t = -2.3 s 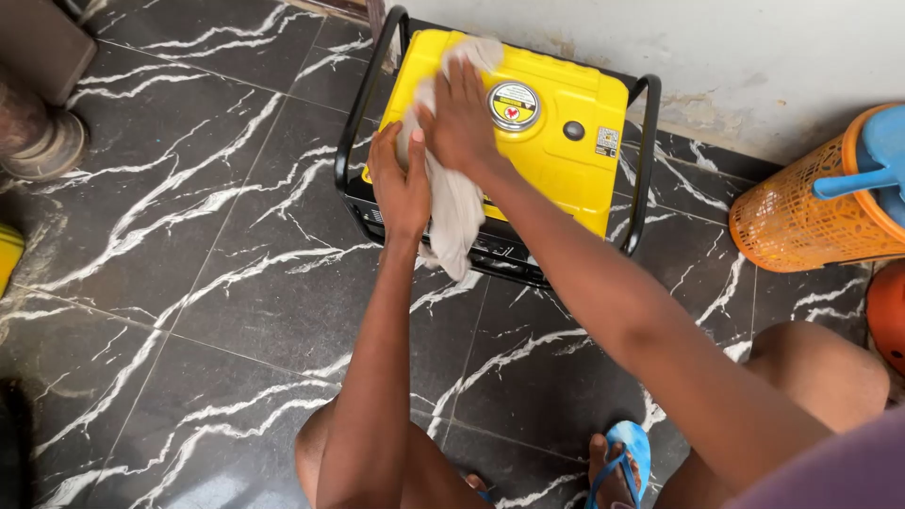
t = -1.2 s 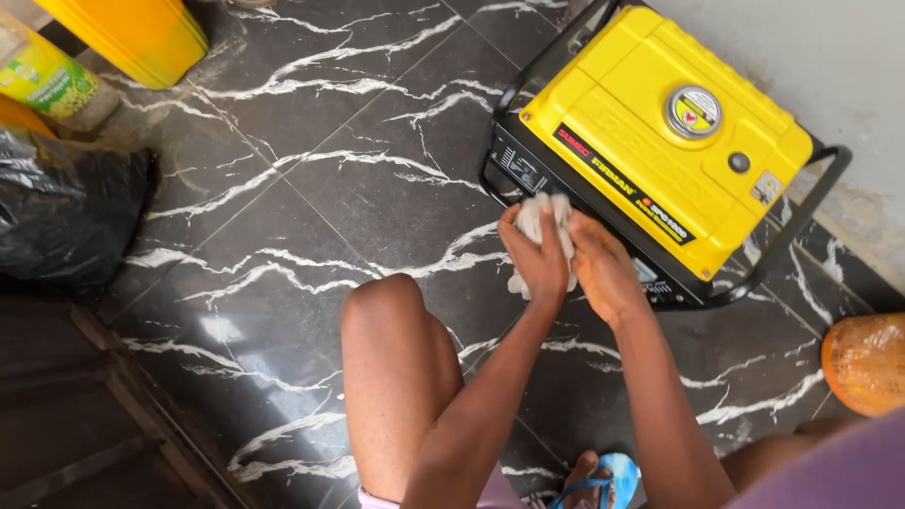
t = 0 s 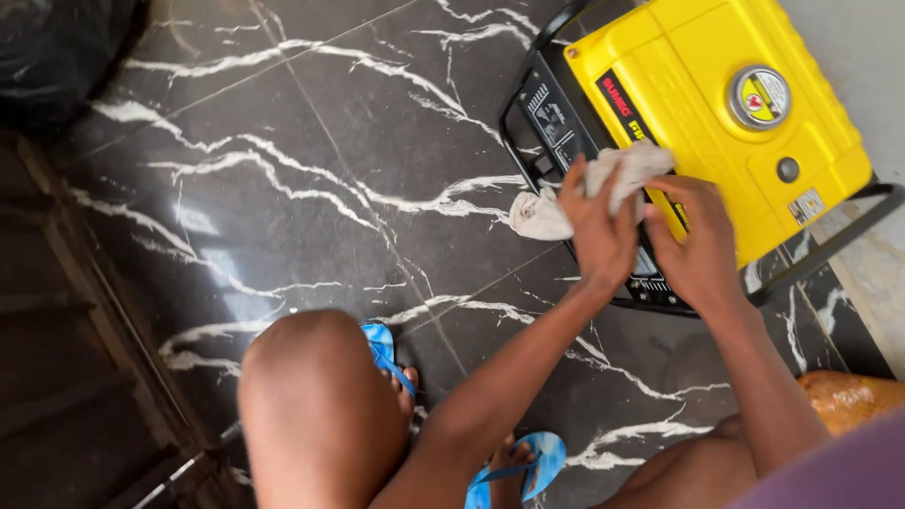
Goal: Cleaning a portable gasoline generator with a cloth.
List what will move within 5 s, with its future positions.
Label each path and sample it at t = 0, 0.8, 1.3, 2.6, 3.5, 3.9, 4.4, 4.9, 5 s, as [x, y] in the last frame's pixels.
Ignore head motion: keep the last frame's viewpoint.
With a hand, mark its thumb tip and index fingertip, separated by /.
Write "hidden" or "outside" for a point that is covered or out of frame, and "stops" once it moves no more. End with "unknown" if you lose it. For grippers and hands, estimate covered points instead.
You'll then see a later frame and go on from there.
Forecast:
off-white cleaning cloth: [587, 191] [515, 198] [498, 220] [513, 296] [540, 279] [547, 275] [534, 269] stops
left hand: [630, 198]/[622, 159] [505, 101]/[498, 100] [520, 33]/[502, 30] [539, 47]/[494, 28] [575, 92]/[528, 75] [580, 91]/[529, 75] [595, 123]/[560, 101] [581, 231]/[577, 233] [586, 234]/[585, 235]
right hand: [656, 208]/[660, 184] [511, 147]/[545, 117] [513, 198]/[524, 170] [555, 244]/[570, 237] [563, 266]/[587, 249] [571, 265]/[585, 243] [557, 247]/[569, 251] [561, 260]/[562, 267] [570, 268]/[569, 274]

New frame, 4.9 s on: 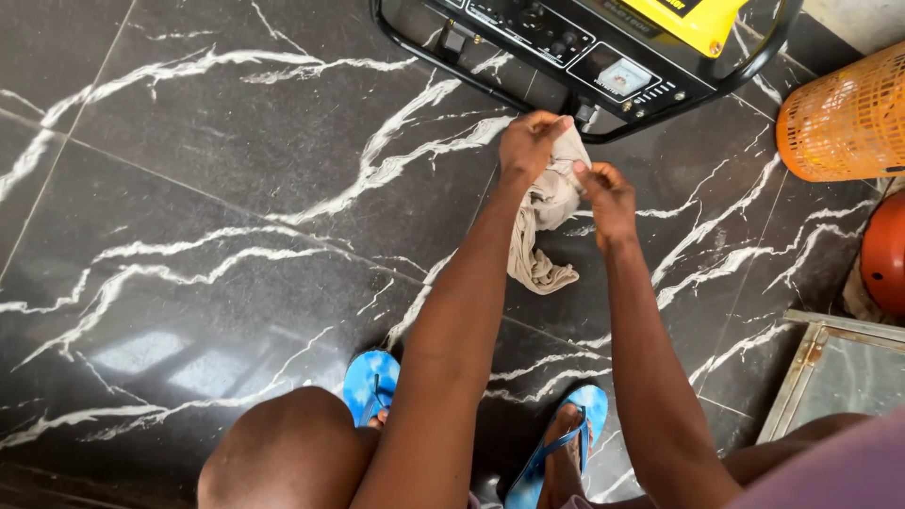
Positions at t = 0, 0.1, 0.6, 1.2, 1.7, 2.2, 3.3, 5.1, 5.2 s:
off-white cleaning cloth: [549, 201] [554, 199] [566, 197] [560, 195] [547, 197] [547, 191] [540, 182] [551, 164] [549, 161]
left hand: [570, 124]/[563, 127] [580, 124]/[577, 124] [567, 125]/[563, 115] [582, 108]/[570, 96] [581, 111]/[571, 114] [568, 108]/[566, 100] [538, 123]/[553, 88] unknown
right hand: [575, 169]/[577, 173] [590, 171]/[591, 177] [614, 177]/[630, 178] [566, 132]/[590, 102] [585, 120]/[594, 106] [591, 123]/[602, 97] [533, 150]/[573, 90] [535, 169]/[555, 138] [537, 172]/[549, 139]

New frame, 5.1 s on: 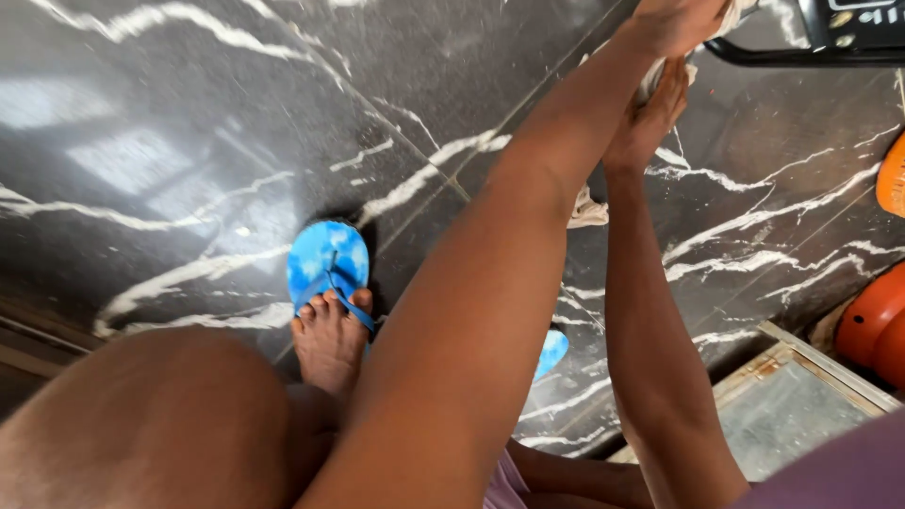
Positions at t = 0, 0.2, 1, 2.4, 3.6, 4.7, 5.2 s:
off-white cleaning cloth: [651, 82] [641, 74] [658, 67] [605, 118] [697, 102] [803, 142] [743, 131]
right hand: [627, 79]/[676, 47] [628, 85]/[670, 45] [584, 78]/[654, 49] [649, 99]/[660, 88] [765, 67]/[737, 35] outside [859, 6]/[847, 21]

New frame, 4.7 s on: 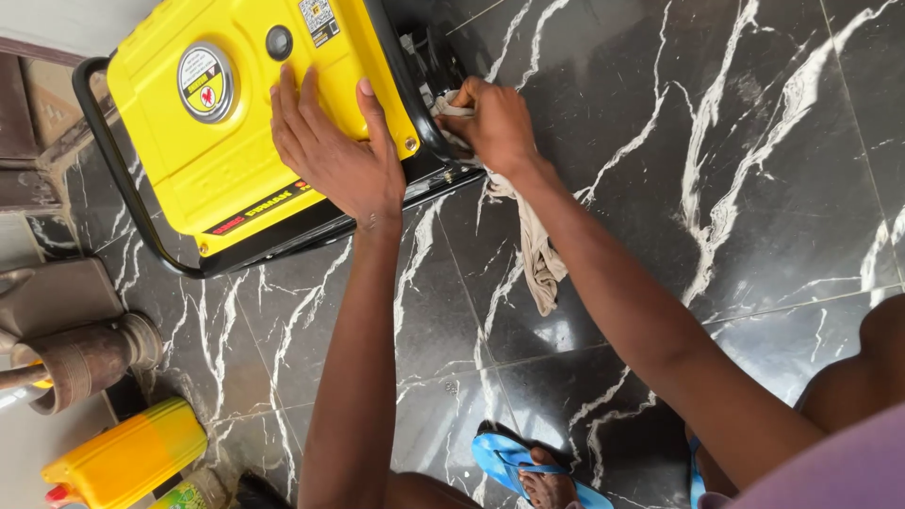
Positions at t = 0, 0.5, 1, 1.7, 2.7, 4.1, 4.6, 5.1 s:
off-white cleaning cloth: [523, 205] [525, 208] [506, 183] [504, 180] [532, 160] [462, 208] [473, 97] hidden
left hand: [361, 85]/[307, 70] [358, 85]/[305, 70] [356, 88]/[304, 71] [359, 100]/[313, 85] [351, 96]/[302, 79] [324, 102]/[287, 80] [314, 94]/[276, 72] [304, 101]/[274, 80]
right hand: [437, 120]/[452, 113] [462, 139]/[475, 135] [460, 92]/[464, 88] [412, 37]/[413, 17] [440, 102]/[438, 83] [394, 74]/[419, 34] outside unknown

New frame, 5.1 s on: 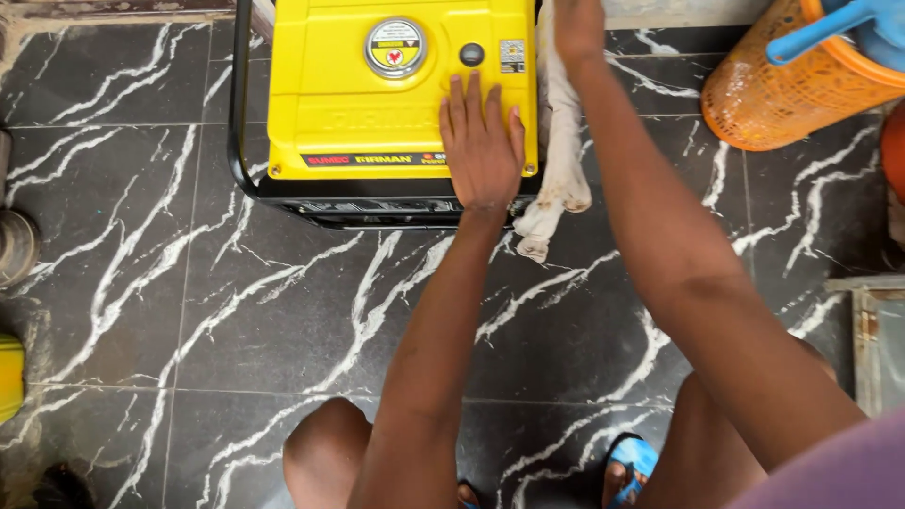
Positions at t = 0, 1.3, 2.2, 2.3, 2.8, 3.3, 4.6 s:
off-white cleaning cloth: hidden [527, 231] [378, 281] [389, 278] [441, 273] [524, 262] [498, 249]
left hand: [513, 111]/[491, 87] [336, 178]/[336, 165] [278, 191]/[319, 184] [289, 189]/[333, 182] [439, 186]/[462, 218] [561, 194]/[578, 210] [425, 207]/[428, 211]

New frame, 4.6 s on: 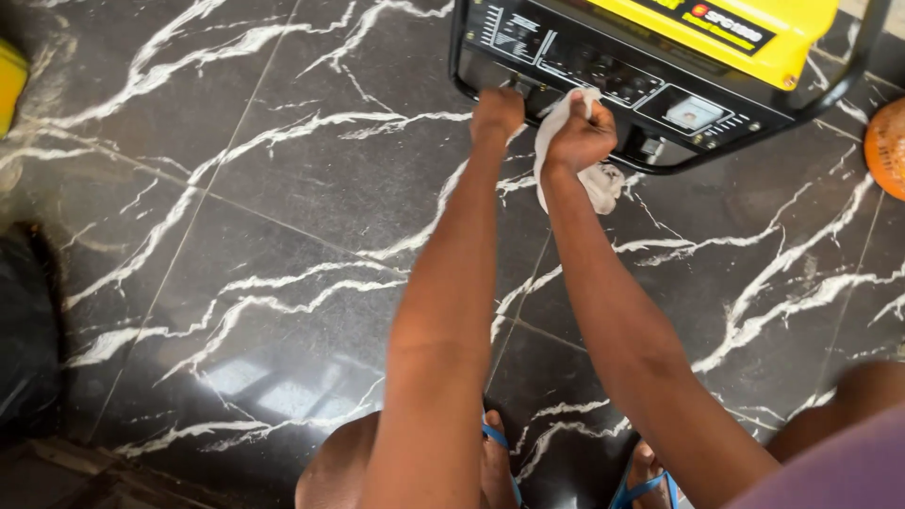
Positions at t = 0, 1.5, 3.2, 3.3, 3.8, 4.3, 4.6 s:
off-white cleaning cloth: [577, 158] [468, 128] [514, 128] [532, 127] [527, 146] [604, 147] [637, 162]
left hand: [518, 92]/[513, 102] [440, 6]/[433, 7] [394, 8]/[399, 16] [400, 12]/[406, 19] [480, 55]/[498, 56] [490, 76]/[500, 85] [486, 100]/[495, 100]
right hand: [580, 93]/[581, 107] [455, 66]/[459, 27] [530, 44]/[518, 11] [555, 54]/[544, 18] [507, 39]/outside [650, 103]/[639, 73] [683, 129]/[693, 98]

